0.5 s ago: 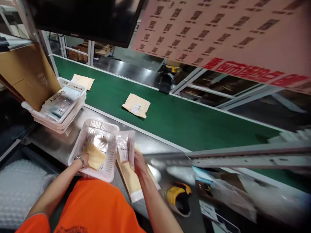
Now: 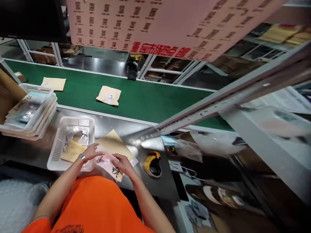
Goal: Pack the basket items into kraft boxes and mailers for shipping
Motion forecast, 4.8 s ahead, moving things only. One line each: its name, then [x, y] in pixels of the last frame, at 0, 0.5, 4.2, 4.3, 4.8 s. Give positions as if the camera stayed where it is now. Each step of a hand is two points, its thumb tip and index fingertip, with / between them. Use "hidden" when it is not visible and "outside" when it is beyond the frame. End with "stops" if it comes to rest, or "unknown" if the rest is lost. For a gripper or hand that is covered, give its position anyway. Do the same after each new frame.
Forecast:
kraft padded mailer: [116, 148] [116, 148] hidden [123, 155] [123, 155]
flat yellow product packet: [73, 152] [73, 152] [80, 146] [87, 147] [107, 158]
pink product packet with black lettering: [109, 164] [132, 176] hidden hidden hidden
left hand: [103, 150]/[101, 150] [122, 163]/[119, 156] [74, 154]/[75, 155] [80, 154]/[81, 154] [97, 157]/[97, 154]

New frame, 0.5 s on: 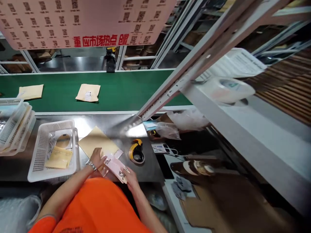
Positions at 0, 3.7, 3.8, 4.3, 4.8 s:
flat yellow product packet: [59, 158] [63, 151] [69, 151] [85, 157] [88, 162]
left hand: [105, 158]/[103, 151] [57, 160]/[58, 161] [61, 158]/[62, 159] [75, 158]/[76, 155] [81, 161]/[79, 164]

